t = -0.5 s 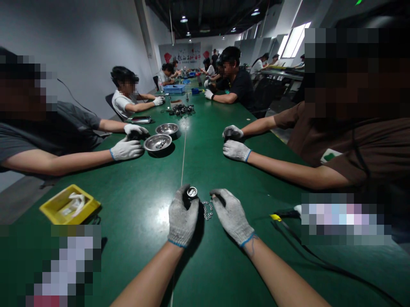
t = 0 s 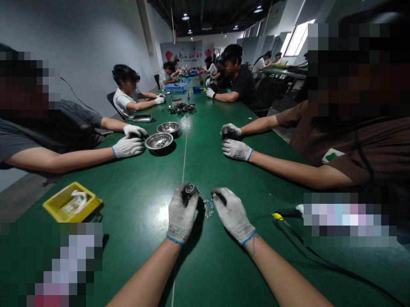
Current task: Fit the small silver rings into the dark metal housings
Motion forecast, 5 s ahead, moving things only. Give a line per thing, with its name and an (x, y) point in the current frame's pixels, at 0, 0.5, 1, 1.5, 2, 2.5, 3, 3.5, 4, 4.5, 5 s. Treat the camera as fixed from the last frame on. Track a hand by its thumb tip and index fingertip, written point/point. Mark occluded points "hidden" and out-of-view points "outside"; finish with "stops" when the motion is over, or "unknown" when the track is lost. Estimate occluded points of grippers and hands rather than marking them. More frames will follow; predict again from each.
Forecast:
dark metal housing with silver rim: (189, 192) (198, 194) (199, 195) (194, 193) (196, 193) (197, 194) (197, 194) (197, 194) (197, 194) (190, 193) (185, 191)
left hand: (195, 193)/(190, 184) (200, 198)/(197, 186) (202, 199)/(199, 186) (197, 196)/(195, 183) (199, 196)/(196, 184) (199, 198)/(198, 184) (199, 197)/(197, 184) (200, 198)/(197, 186) (200, 197)/(197, 187) (197, 195)/(189, 186) (191, 191)/(184, 184)
right hand: (214, 195)/(210, 194) (213, 195)/(209, 194) (213, 196)/(209, 194) (213, 195)/(208, 195) (213, 195)/(209, 194) (213, 195)/(208, 194) (213, 196)/(208, 195) (213, 196)/(208, 195) (213, 196)/(208, 195) (214, 198)/(207, 196) (201, 214)/(197, 201)

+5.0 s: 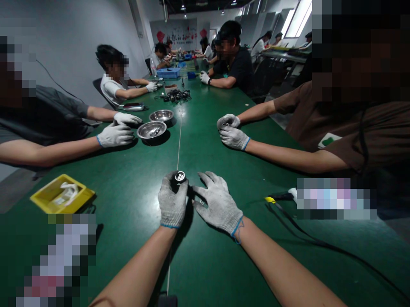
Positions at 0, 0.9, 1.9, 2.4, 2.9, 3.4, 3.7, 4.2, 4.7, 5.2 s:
left hand: (184, 180)/(178, 173) (191, 182)/(185, 174) stops
right hand: (195, 202)/(191, 189) (215, 191)/(206, 186) (216, 190)/(209, 191) (214, 192)/(206, 193) (213, 192)/(205, 192) (214, 192)/(206, 194) (214, 192)/(206, 195) (213, 193)/(207, 197) (213, 194)/(206, 197) (212, 194)/(209, 199)

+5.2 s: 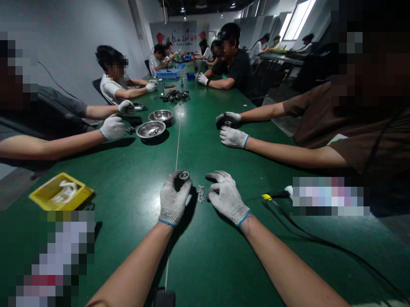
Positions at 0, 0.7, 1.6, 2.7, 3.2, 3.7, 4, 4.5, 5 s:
dark metal housing with silver rim: (183, 179) (185, 180) (184, 171) (198, 159) (200, 159) (199, 161) stops
left hand: (189, 180)/(184, 173) (189, 182)/(185, 173) (186, 176)/(183, 168) (197, 167)/(198, 162) (198, 167)/(200, 168) (196, 167)/(194, 168) stops
right hand: (211, 193)/(207, 197) (203, 203)/(205, 180) (197, 184)/(203, 168) (195, 163)/(195, 158) (197, 163)/(198, 159) (195, 166)/(197, 161) stops

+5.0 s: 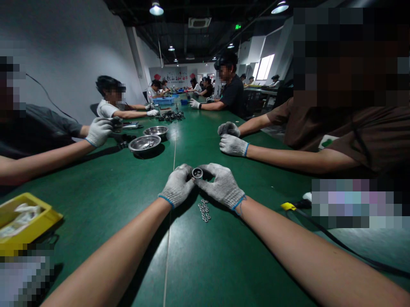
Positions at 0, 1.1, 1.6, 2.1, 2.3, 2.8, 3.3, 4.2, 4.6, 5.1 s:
dark metal housing with silver rim: (197, 173) (196, 174) (198, 172) (200, 170) (200, 169) (199, 170) (200, 170) (200, 171) (200, 171) (205, 167)
left hand: (194, 179)/(191, 181) (195, 179)/(190, 181) (196, 177)/(197, 174) (196, 176)/(201, 176) (196, 177)/(195, 171) (196, 177)/(196, 178) (199, 179)/(196, 182) (190, 176)/(195, 174) (199, 183)/(200, 182) (202, 186)/(201, 187)
right hand: (194, 179)/(194, 172) (193, 180)/(194, 173) (195, 177)/(195, 171) (197, 175)/(197, 169) (197, 175)/(197, 168) (196, 175)/(198, 169) (195, 173)/(196, 167) (197, 171)/(197, 170) (197, 172)/(197, 171) (203, 162)/(204, 165)

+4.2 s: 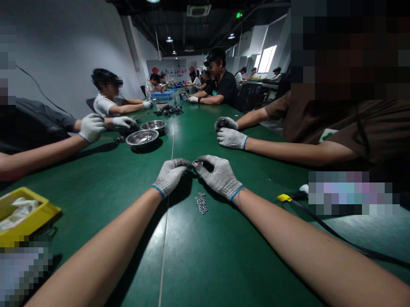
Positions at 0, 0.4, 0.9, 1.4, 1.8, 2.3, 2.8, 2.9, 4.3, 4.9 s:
left hand: (187, 170)/(192, 168) (197, 176)/(197, 176) (199, 180)/(198, 181) (205, 181)/(200, 183) (200, 178)/(198, 183) (199, 177)/(197, 183) (198, 177)/(196, 183) (198, 177)/(196, 184) (197, 174)/(192, 177) (198, 175)/(193, 179)
right hand: (194, 164)/(194, 163) (195, 165)/(194, 164) (200, 155)/(201, 159) (199, 155)/(202, 164) (201, 154)/(203, 162) (201, 154)/(204, 162) (198, 157)/(203, 164) (198, 157)/(202, 164) (190, 167)/(193, 164) (193, 165)/(193, 161)

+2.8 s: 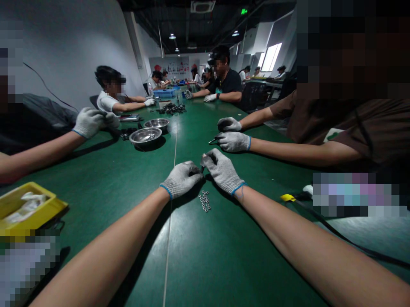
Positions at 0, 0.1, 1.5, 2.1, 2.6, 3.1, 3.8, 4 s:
dark metal housing with silver rim: (205, 160) (204, 161) (197, 162) stops
left hand: (201, 175)/(199, 182) (201, 175)/(199, 182) (200, 173)/(195, 176) stops
right hand: (202, 155)/(206, 163) (201, 155)/(206, 163) (193, 166)/(197, 163) (197, 163)/(196, 159) (196, 164)/(196, 161) (196, 166)/(196, 159) stops

